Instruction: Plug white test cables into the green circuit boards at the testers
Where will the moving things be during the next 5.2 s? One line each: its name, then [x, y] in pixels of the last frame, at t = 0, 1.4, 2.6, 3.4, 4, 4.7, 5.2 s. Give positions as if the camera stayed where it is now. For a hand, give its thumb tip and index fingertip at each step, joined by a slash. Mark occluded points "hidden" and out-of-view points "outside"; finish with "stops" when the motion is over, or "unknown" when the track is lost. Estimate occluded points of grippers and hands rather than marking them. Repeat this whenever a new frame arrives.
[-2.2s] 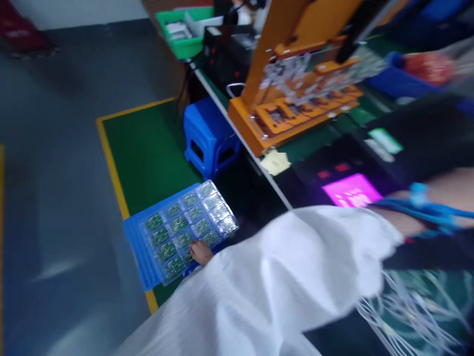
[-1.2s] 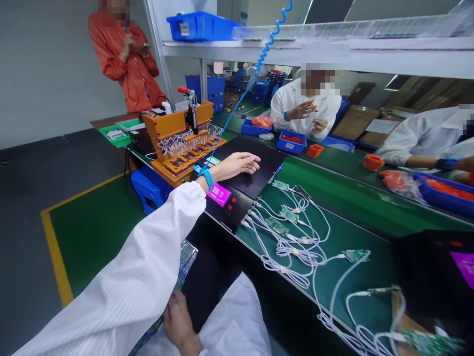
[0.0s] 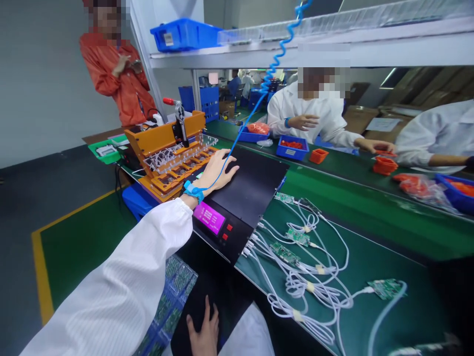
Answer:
right hand: [192, 316]/[207, 298] [191, 301]/[209, 275] [190, 301]/[209, 276] [192, 300]/[210, 275] stops

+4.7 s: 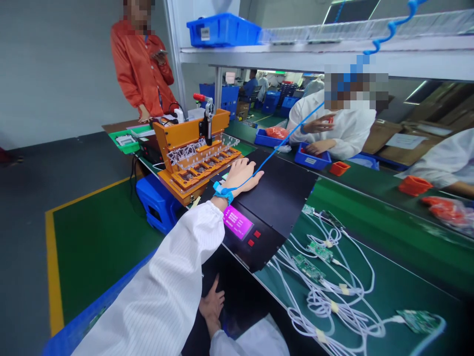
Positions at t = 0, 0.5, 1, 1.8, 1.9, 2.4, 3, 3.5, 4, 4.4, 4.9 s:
right hand: [198, 294]/[218, 277] [198, 294]/[218, 276] [198, 294]/[218, 277] [199, 294]/[217, 277] [198, 294]/[217, 277] [199, 294]/[217, 277] [199, 293]/[218, 276] [199, 293]/[218, 277] [199, 293]/[218, 277] [199, 293]/[219, 278] [208, 312]/[217, 296]

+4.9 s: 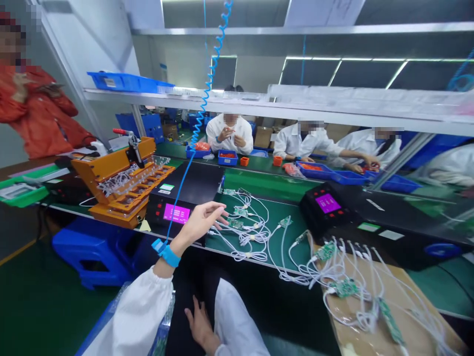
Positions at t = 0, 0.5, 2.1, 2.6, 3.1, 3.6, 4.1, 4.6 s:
green circuit board: [236, 224] [233, 223] [253, 223] [252, 225] [272, 211] [266, 209] [268, 203] [266, 198]
bundle of white test cables: [250, 238] [250, 238] [243, 223] [238, 224] [258, 232] [256, 231] [256, 228] [254, 226]
left hand: [227, 210]/[227, 210] [238, 227]/[229, 219] [252, 228]/[252, 214] [245, 224]/[243, 229] [253, 221]/[254, 231] [262, 212]/[263, 225] [261, 206]/[262, 218] [259, 203]/[259, 215]
right hand: [188, 314]/[193, 298] [186, 314]/[191, 294] [251, 226]/[247, 222] [245, 216]/[247, 228] [274, 189]/[274, 209] [266, 182]/[272, 198] [271, 174]/[277, 192] [274, 164]/[279, 182]

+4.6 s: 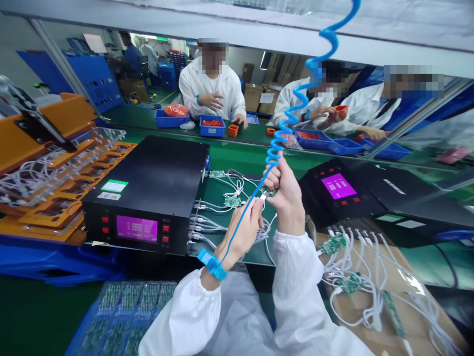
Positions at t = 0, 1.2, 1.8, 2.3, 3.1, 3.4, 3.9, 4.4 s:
green circuit board: [233, 202] [268, 193] [271, 204] [274, 187] [260, 181] [256, 176] [243, 171] [256, 156]
bundle of white test cables: [252, 229] [250, 232] [259, 233] [258, 231] [257, 234] [254, 232] [243, 229] [242, 231]
left hand: [262, 205]/[261, 222] [229, 195]/[234, 204] [255, 198]/[254, 213] [253, 196]/[256, 207] [261, 190]/[260, 205] [258, 184]/[256, 200] [244, 179]/[246, 191] [236, 182]/[237, 195]
right hand: [287, 139]/[290, 168] [249, 195]/[249, 192] [258, 200]/[253, 201] [271, 180]/[271, 187] [261, 170]/[261, 181] [255, 166]/[257, 176] [244, 161]/[247, 171] [257, 149]/[259, 158]

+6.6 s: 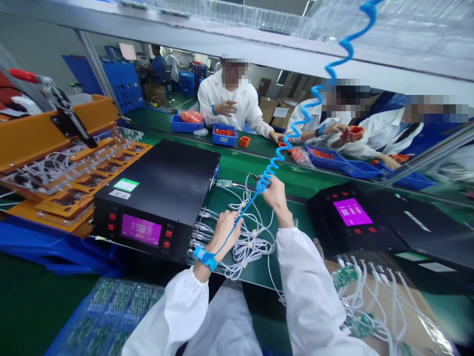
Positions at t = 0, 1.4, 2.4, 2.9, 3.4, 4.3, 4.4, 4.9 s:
green circuit board: [264, 185] [266, 204] [279, 192] [275, 194] [301, 183] [257, 185] hidden hidden
left hand: [240, 219]/[241, 217] [252, 202]/[255, 213] [264, 202]/[268, 205] [268, 207]/[271, 217] [251, 218]/[253, 220] [249, 229]/[250, 227] [249, 229]/[250, 226] [238, 210]/[233, 202]
right hand: [258, 182]/[255, 179] [263, 200]/[258, 197] [285, 190]/[282, 195] [276, 186]/[282, 195] [306, 175]/[305, 188] [247, 175]/[251, 178] [237, 175]/[240, 177] [235, 186]/[229, 181]

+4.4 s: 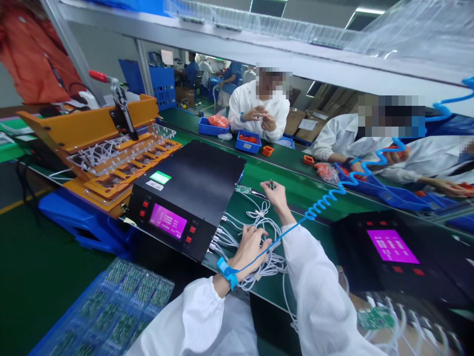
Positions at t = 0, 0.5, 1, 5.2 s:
green circuit board: [244, 190] [252, 190] [274, 210] [290, 245]
bundle of white test cables: [265, 259] [262, 257] [261, 260] [261, 232]
left hand: [268, 240]/[268, 238] [258, 219]/[254, 210] [264, 203]/[265, 211] [297, 260]/[289, 237]
right hand: [260, 183]/[262, 185] [256, 194]/[250, 187] [272, 207]/[268, 203] [300, 232]/[299, 224]

